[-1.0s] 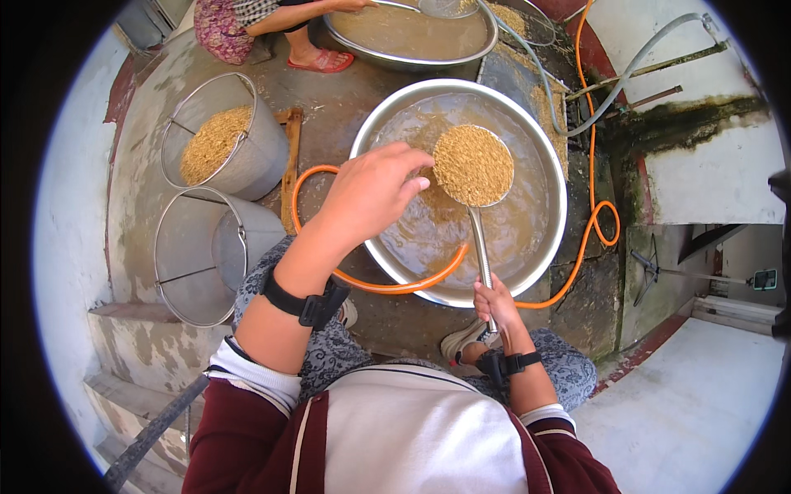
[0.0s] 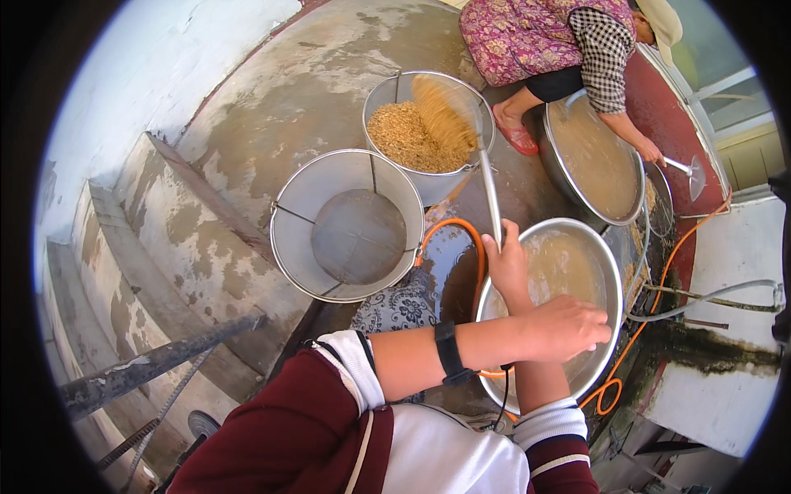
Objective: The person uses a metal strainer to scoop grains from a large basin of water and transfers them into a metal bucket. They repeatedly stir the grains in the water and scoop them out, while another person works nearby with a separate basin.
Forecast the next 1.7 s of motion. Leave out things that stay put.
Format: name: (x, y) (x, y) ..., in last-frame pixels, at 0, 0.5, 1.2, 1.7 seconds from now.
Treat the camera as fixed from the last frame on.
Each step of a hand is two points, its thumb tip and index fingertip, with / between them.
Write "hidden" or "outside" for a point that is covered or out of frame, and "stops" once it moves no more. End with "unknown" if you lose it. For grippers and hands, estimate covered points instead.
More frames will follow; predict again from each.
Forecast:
long-handled metal mesh strainer: (455, 121) (539, 152) (535, 320) (541, 345)
left hand: (590, 348)/(590, 341) (587, 345)/(592, 336) (585, 320)/(594, 309) (582, 331)/(589, 322)
right hand: (487, 238)/(500, 224) (527, 303)/(521, 297) (515, 386)/(503, 392) (522, 405)/(511, 410)

